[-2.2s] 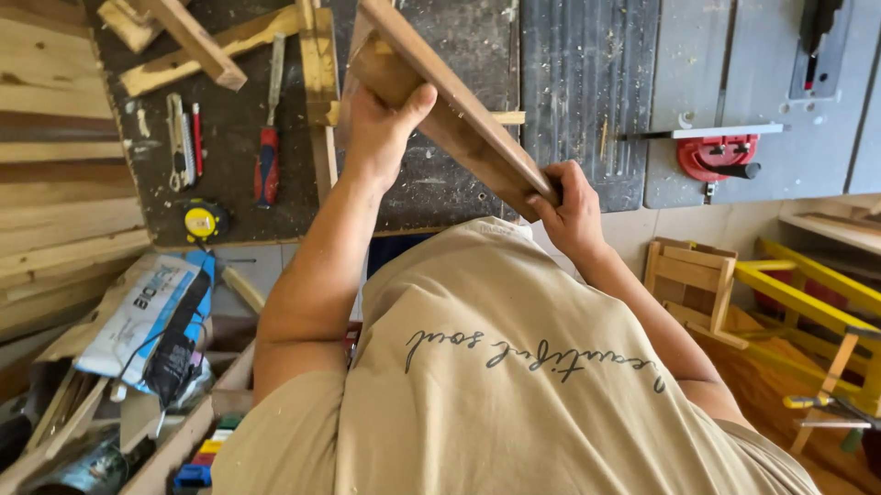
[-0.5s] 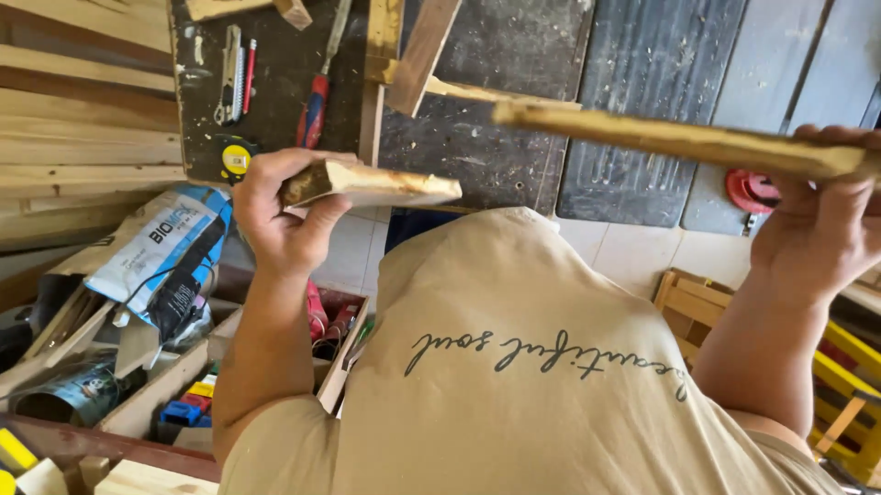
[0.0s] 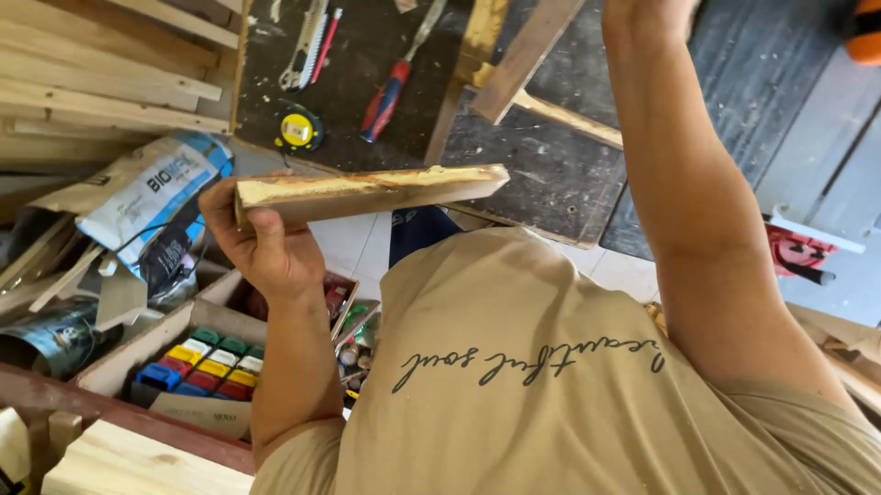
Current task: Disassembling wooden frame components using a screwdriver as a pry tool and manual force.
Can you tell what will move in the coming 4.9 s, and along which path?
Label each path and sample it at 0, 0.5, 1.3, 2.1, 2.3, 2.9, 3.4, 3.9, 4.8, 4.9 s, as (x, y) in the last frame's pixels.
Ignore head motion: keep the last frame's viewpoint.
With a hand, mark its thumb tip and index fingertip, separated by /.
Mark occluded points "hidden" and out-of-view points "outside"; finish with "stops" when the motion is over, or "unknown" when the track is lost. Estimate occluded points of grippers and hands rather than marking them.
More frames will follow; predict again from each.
brown wooden slat with tenon end: (372, 193) (364, 184) (558, 202) (591, 209) (580, 204) (573, 199) stops
long notched wooden frame leg: (476, 48) (476, 48) (476, 48) (476, 48) (476, 48) (476, 48) (494, 41) (493, 42) (497, 47) (497, 49)
wooden slat with pale split edge: (562, 117) (562, 117) (562, 117) (562, 117) (562, 117) (562, 117) (555, 128) (568, 131) (574, 136) (574, 136)
small splintered wood fragment: hidden hidden hidden (483, 91) (483, 91) (483, 91) (495, 102) stops
left hand: (251, 213)/(229, 194) (225, 176)/(216, 163) (525, 96)/(501, 37) (567, 210)/(592, 191) (555, 214)/(595, 187) (446, 158)/(425, 122) (458, 171)/(443, 144) (460, 175)/(441, 144) (464, 162)/(443, 139) (463, 163)/(442, 138)

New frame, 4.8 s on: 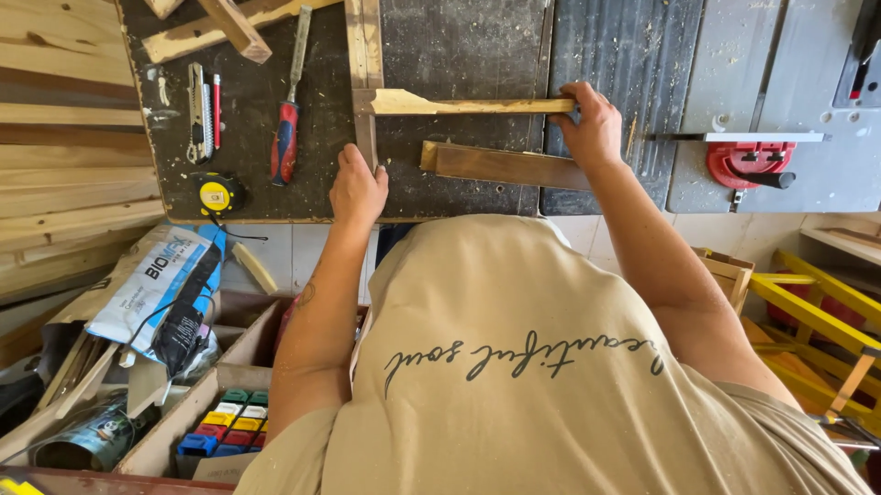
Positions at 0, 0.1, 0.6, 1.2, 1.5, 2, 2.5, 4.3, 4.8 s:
wooden slat with pale split edge: (476, 106) (476, 106) (475, 107) (478, 106) (479, 106) (478, 110) (478, 112) (484, 76) (477, 60)
right hand: (553, 116)/(564, 91) (555, 116)/(561, 99) (555, 116)/(561, 99) (560, 115)/(564, 100) (559, 115)/(564, 98) (556, 119)/(563, 103) (552, 123)/(562, 106) (483, 125)/(494, 72) (486, 109)/(493, 47)

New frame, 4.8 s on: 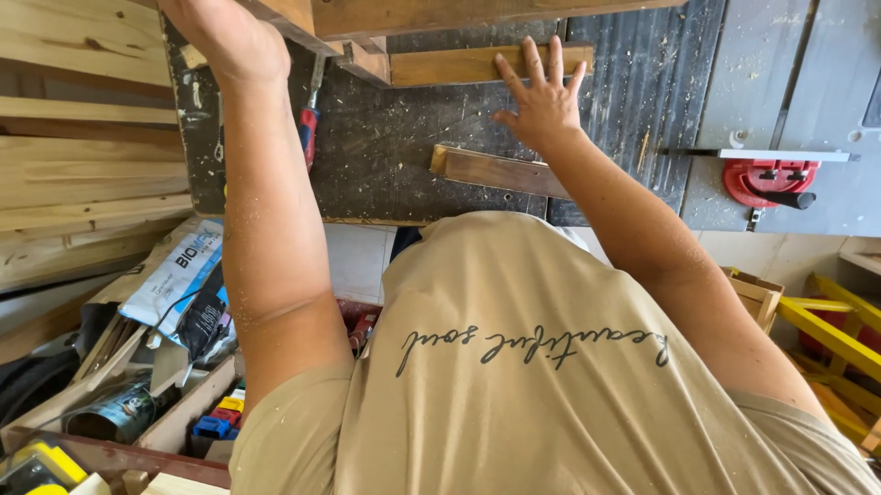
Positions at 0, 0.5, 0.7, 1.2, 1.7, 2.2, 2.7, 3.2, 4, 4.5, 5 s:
long notched wooden frame leg: hidden hidden (210, 65) outside outside outside outside (283, 36) (347, 45) (394, 47) (367, 20)
smooth brown wooden rail: hidden hidden (459, 92) outside outside (572, 2) (477, 140) (642, 81) (517, 144) stops
wooden slat with pale split edge: (482, 65) (467, 99) (460, 115) (439, 165) (456, 180) (486, 149) (483, 97) (382, 74) (464, 149) (484, 165) (477, 128)
small splintered wood fragment: hidden hidden hidden (345, 100) (385, 154) (429, 137) (407, 105) (339, 101) (389, 146) (419, 140) (415, 75)
right hand: (490, 113)/(499, 52) (545, 103)/(570, 92) (568, 90)/(585, 84) outside (587, 31)/(610, 2) (545, 84)/(552, 104) (568, 212)/(536, 209) (631, 134)/(645, 144) (547, 170)/(563, 121) (541, 205)/(550, 162) (534, 186)/(541, 160)

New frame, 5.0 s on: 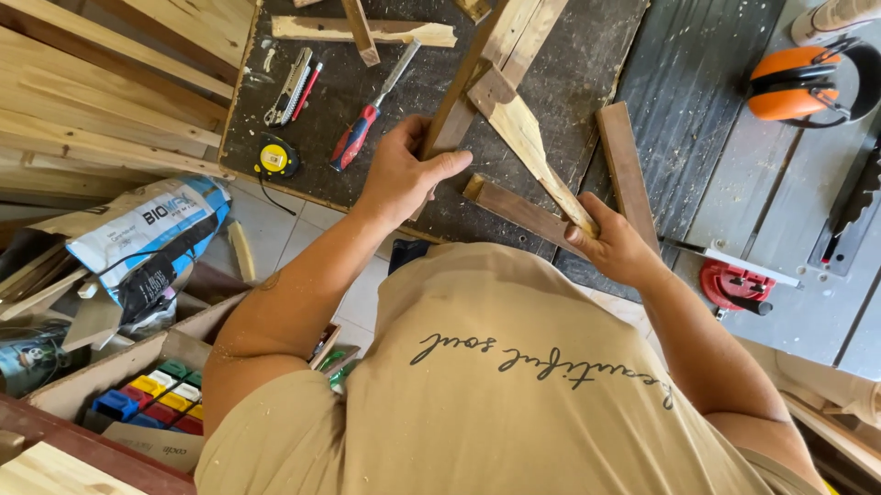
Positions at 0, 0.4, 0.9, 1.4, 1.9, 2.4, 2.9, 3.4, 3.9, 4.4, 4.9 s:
long notched wooden frame leg: (502, 48) (446, 36) (474, 21) (488, 25) (382, 38) (566, 47) (559, 86) (567, 79) (567, 89) (476, 62) (556, 128)
wooden slat with pale split edge: (541, 165) (528, 136) (555, 137) (560, 141) (565, 175) stops
small splintered wood fragment: (502, 107) (480, 42) (517, 38) (489, 57) (385, 41) (550, 127) (556, 144) (561, 135) (588, 134) (555, 124) (564, 118)
left hand: (473, 156)/(450, 138) (469, 96)/(451, 70) (483, 101)/(474, 68) (463, 113)/(479, 85) (353, 84)/(421, 88) (517, 170)/(499, 124) (520, 165)/(492, 123) (513, 142)/(498, 102) (528, 157)/(506, 109) (475, 142)/(486, 137) (452, 209)/(494, 241)
right hand: (562, 232)/(569, 214) (552, 209)/(541, 199) (564, 229)/(571, 218) (565, 228)/(564, 205) (588, 231)/(613, 209) (595, 170)/(576, 127) (560, 156)/(568, 176) (566, 154)/(584, 164) (566, 137)/(590, 155) (541, 143)/(572, 135) (595, 105)/(531, 71)

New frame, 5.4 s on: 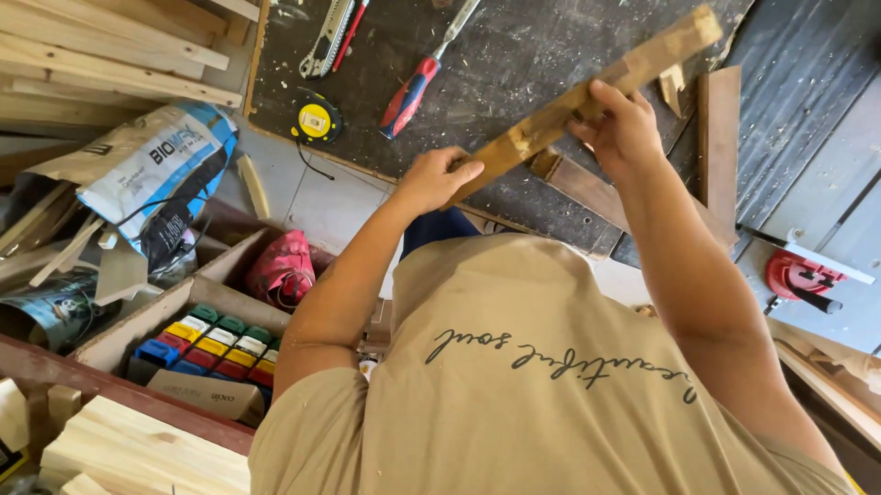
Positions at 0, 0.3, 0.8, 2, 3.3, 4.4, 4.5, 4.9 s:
long notched wooden frame leg: (578, 107) (538, 79) (515, 65) (535, 45) (535, 45) hidden hidden hidden
wooden slat with pale split edge: (687, 196) (687, 196) (662, 176) (651, 195) (651, 195) (651, 195) (651, 195) hidden
left hand: (481, 168)/(474, 167) (461, 174)/(440, 144) (459, 158)/(437, 127) (575, 207)/(554, 203) (709, 415)/(708, 406) outside outside outside
right hand: (595, 86)/(600, 85) (552, 51)/(556, 51) (583, 143)/(587, 142) (683, 283)/(680, 287) outside/(714, 494) outside outside outside

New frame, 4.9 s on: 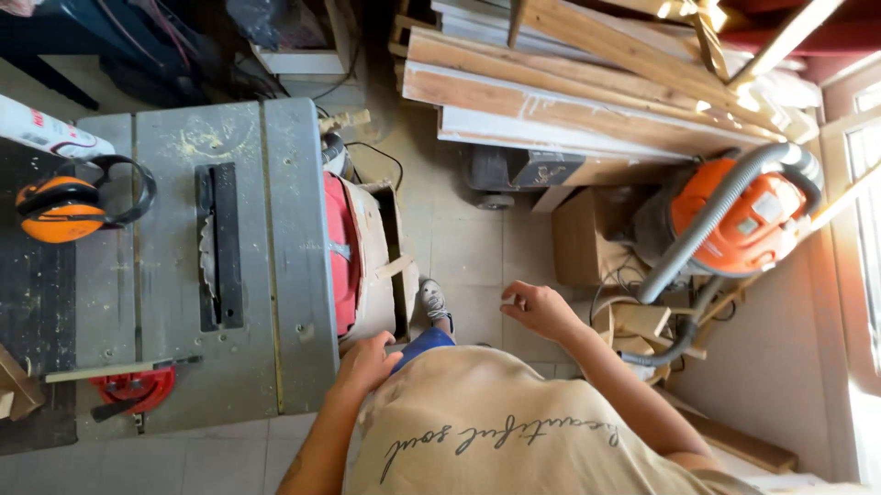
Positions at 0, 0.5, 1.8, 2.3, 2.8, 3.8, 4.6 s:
red-handled pliers: hidden hidden hidden hidden outside (415, 273) outside
left hand: (399, 352)/(390, 341) (379, 272)/(373, 265) outside unknown
right hand: (508, 308)/(508, 296) (467, 232)/(470, 221) unknown

